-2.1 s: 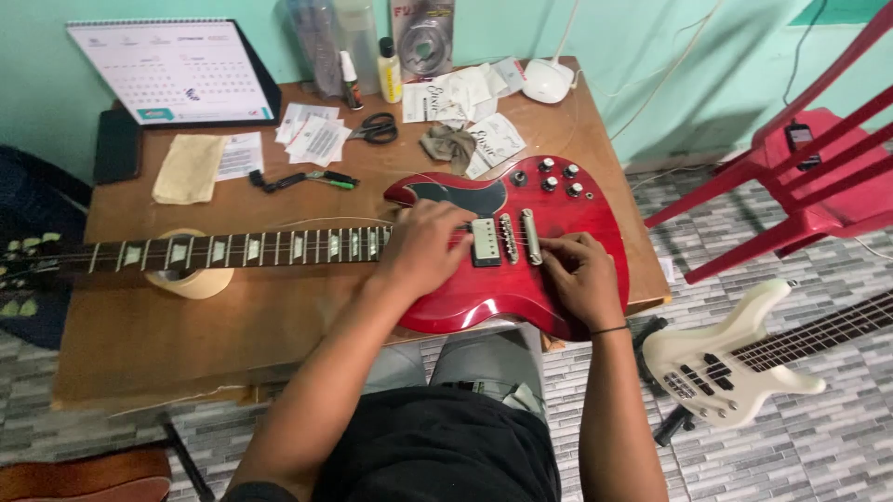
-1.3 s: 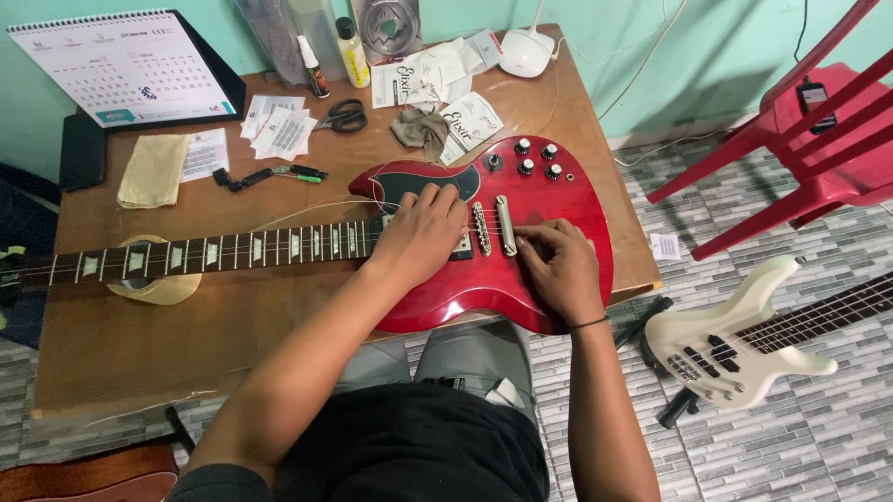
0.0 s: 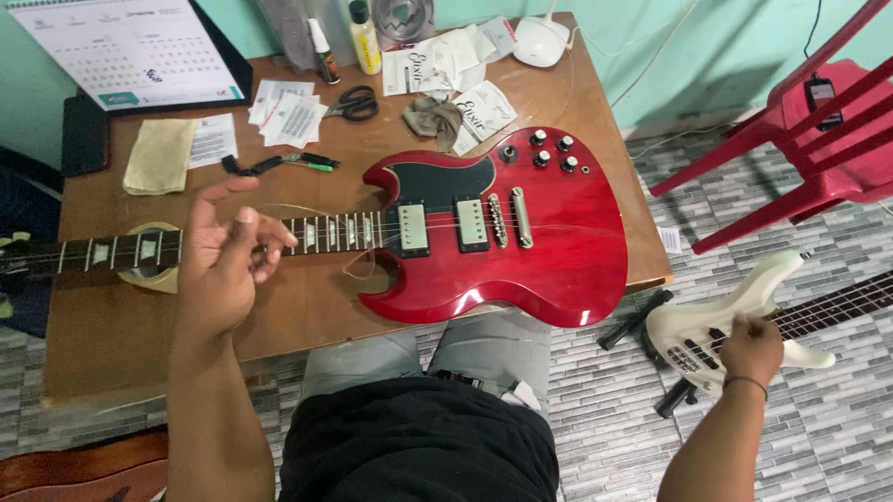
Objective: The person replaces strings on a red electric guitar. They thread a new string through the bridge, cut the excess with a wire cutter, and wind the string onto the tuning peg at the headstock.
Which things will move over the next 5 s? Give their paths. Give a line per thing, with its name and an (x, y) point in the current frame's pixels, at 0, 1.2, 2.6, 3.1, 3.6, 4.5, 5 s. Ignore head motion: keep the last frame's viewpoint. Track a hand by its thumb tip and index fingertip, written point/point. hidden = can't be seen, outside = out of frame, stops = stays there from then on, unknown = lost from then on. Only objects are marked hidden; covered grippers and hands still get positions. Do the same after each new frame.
thin metal guitar string: (380, 251) (486, 255) (442, 214) (439, 195) (437, 202) (458, 218) (502, 253)
left hand: (253, 211)/(256, 189) (368, 301)/(360, 300) (379, 209)/(373, 210) (390, 197)/(388, 201) (373, 210)/(365, 220) (395, 243)/(402, 211) (489, 273)/(488, 250)
right hand: (736, 320)/(738, 320) (772, 401)/(805, 401) (565, 233)/(569, 235) (549, 221)/(565, 234) (548, 241)/(556, 263) (547, 228)/(541, 219) (532, 224)/(536, 222)

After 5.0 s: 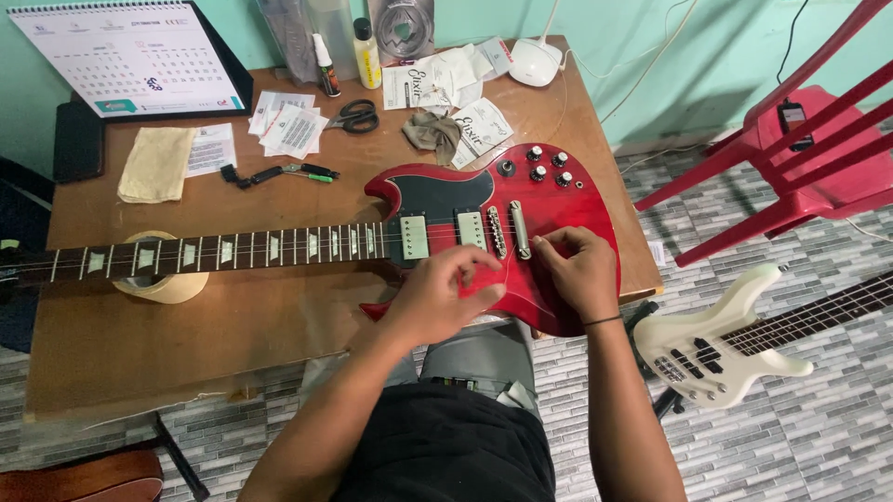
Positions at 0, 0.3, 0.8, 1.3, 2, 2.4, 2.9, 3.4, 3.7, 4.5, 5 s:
thin metal guitar string: (505, 268) (514, 247) (517, 245) (518, 247) (518, 248) (533, 248) (530, 240) (532, 238) (532, 237) (557, 240) (594, 266)
left hand: (498, 288)/(496, 266) (512, 277)/(492, 265) (492, 266)/(489, 271) (505, 266)/(499, 266) (511, 284)/(489, 274) (526, 260)/(519, 256) (514, 233)/(509, 226) (514, 239)/(514, 236) (498, 220)/(502, 223) (510, 237)/(510, 237) (501, 248)/(508, 228)
right hand: (534, 240)/(539, 239) (539, 241)/(540, 242) (539, 240)/(542, 241) (536, 241)/(541, 241) (535, 240)/(543, 239) (537, 237)/(544, 236) (543, 239)/(550, 241) (540, 232)/(550, 237) (544, 233)/(554, 239) (597, 249)/(605, 258) (700, 299)/(708, 317)

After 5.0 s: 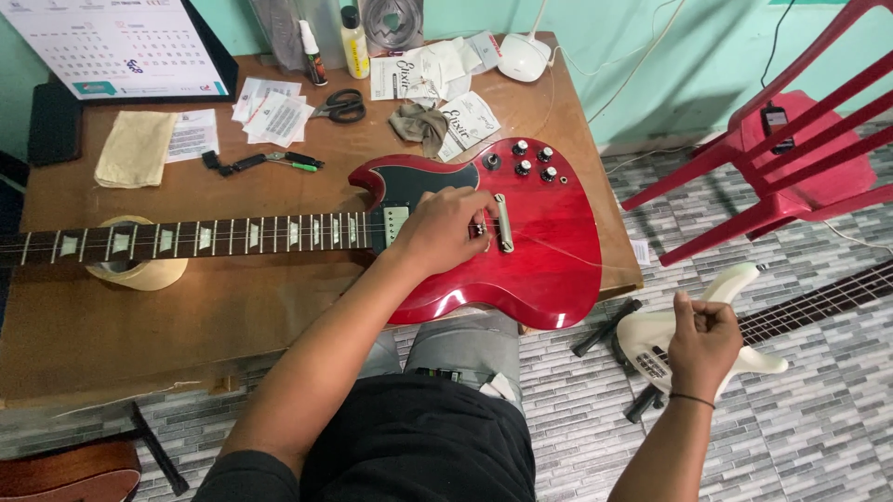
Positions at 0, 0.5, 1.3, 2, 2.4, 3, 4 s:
thin metal guitar string: (579, 259) (625, 299) (491, 119) (351, 120) (330, 111) (442, 137) (374, 167)
left hand: (488, 239)/(494, 219) (550, 271)/(551, 246) (391, 159)/(411, 136) (316, 98)/(306, 63) (311, 100)/(305, 86) (313, 115)/(315, 95) (316, 120)/(307, 103)
right hand: (681, 294)/(689, 311) (704, 336)/(707, 341) (555, 123)/(572, 123) (369, 117)/(363, 118) (340, 100)/(347, 134) (368, 101)/(374, 48) (345, 117)/(344, 122)

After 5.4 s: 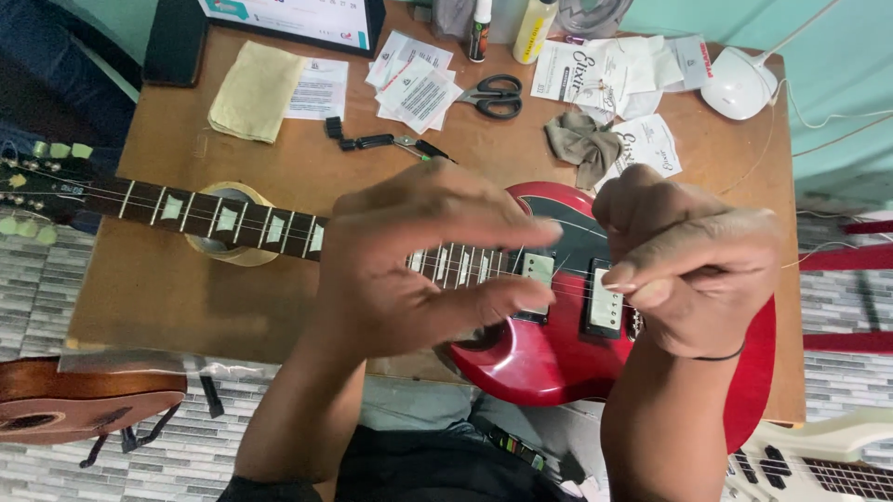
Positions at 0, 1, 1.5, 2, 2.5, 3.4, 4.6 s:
thin metal guitar string: (586, 268) (600, 218) (527, 145) (539, 144) (551, 138) (705, 172) (707, 178)
black string winder and wire cutter: (388, 141) (388, 141) (388, 141) (388, 141) (445, 102) (545, 143) (546, 182)
left hand: (550, 300)/(544, 236) (505, 189)/(503, 197) (388, 101)/(391, 102) (372, 149)/(374, 135) (397, 96)/(391, 87) (570, 189)/(529, 117) (555, 224)/(558, 143)
right hand: (640, 297)/(613, 279) (689, 232)/(679, 231) (535, 144)/(530, 148) (544, 145)/(540, 148) (558, 139)/(549, 144) (588, 131)/(576, 132) (574, 153)/(564, 161)

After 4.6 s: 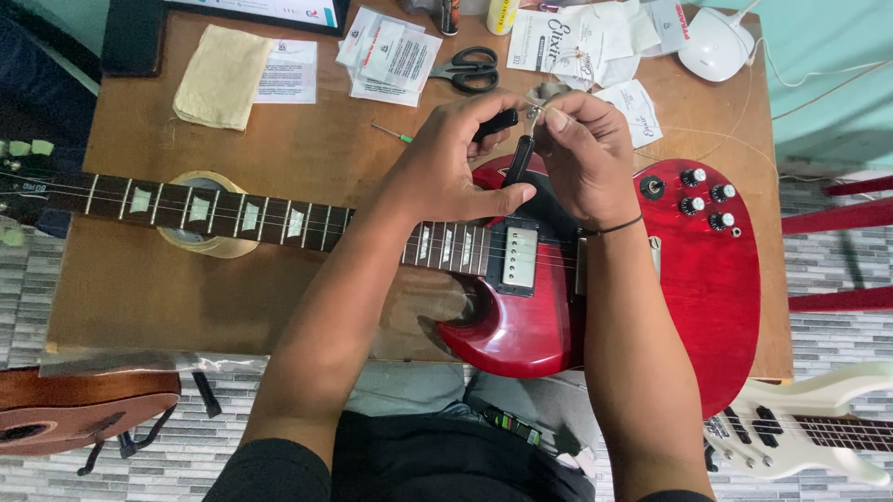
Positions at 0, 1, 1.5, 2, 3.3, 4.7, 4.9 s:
thin metal guitar string: (684, 132) (693, 134) (696, 133) (692, 135) (684, 134) (693, 144) (714, 151)
black string winder and wire cutter: (513, 135) (504, 140) (502, 133) (513, 144) (504, 151) (471, 96) (473, 98)
left hand: (533, 189)/(532, 106) (521, 189)/(539, 108) (488, 144)/(543, 112) (522, 172)/(523, 164) (534, 209)/(511, 178) (523, 112)/(515, 93) (516, 103)/(508, 111)
right hand: (549, 116)/(540, 125) (545, 121)/(541, 133) (568, 112)/(556, 122) (568, 111)/(556, 121) (530, 121)/(526, 129) (523, 107)/(516, 116) (528, 111)/(518, 126)

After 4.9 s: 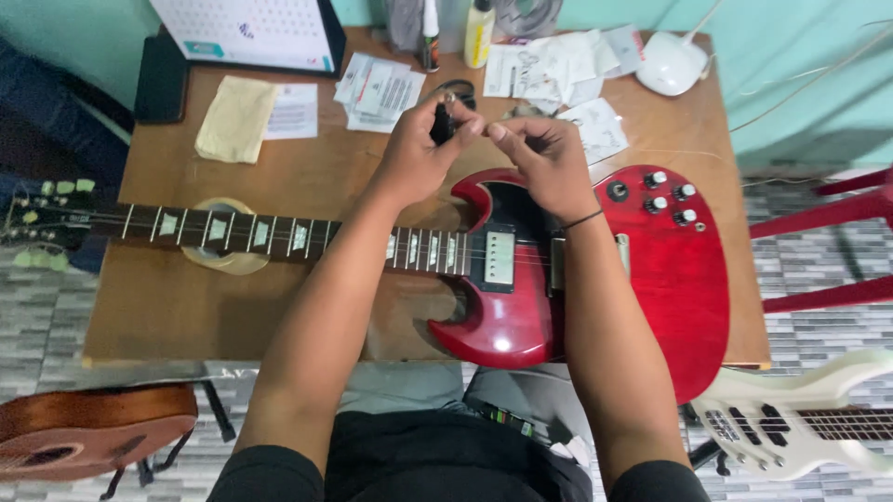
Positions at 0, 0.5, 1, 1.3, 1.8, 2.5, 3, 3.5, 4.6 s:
thin metal guitar string: (649, 151) (584, 115) (596, 92) (599, 87) (643, 70) (740, 85) outside outside (712, 102)
black string winder and wire cutter: (442, 120) (404, 79) (339, 112) (322, 136) (318, 141) (311, 148) stops
left hand: (478, 121)/(474, 129) (436, 74)/(438, 87) (366, 117)/(351, 106) (328, 146)/(311, 123) (423, 20)/outside (650, 58)/(631, 81) outside (631, 113)/(606, 141) (556, 88)/(542, 90)
right hand: (493, 128)/(487, 141) (588, 111)/(588, 125) (605, 90)/(606, 93) (612, 86)/(607, 89) (665, 67)/(659, 64) (787, 94)/(776, 100) outside outside (782, 79)/(771, 90)

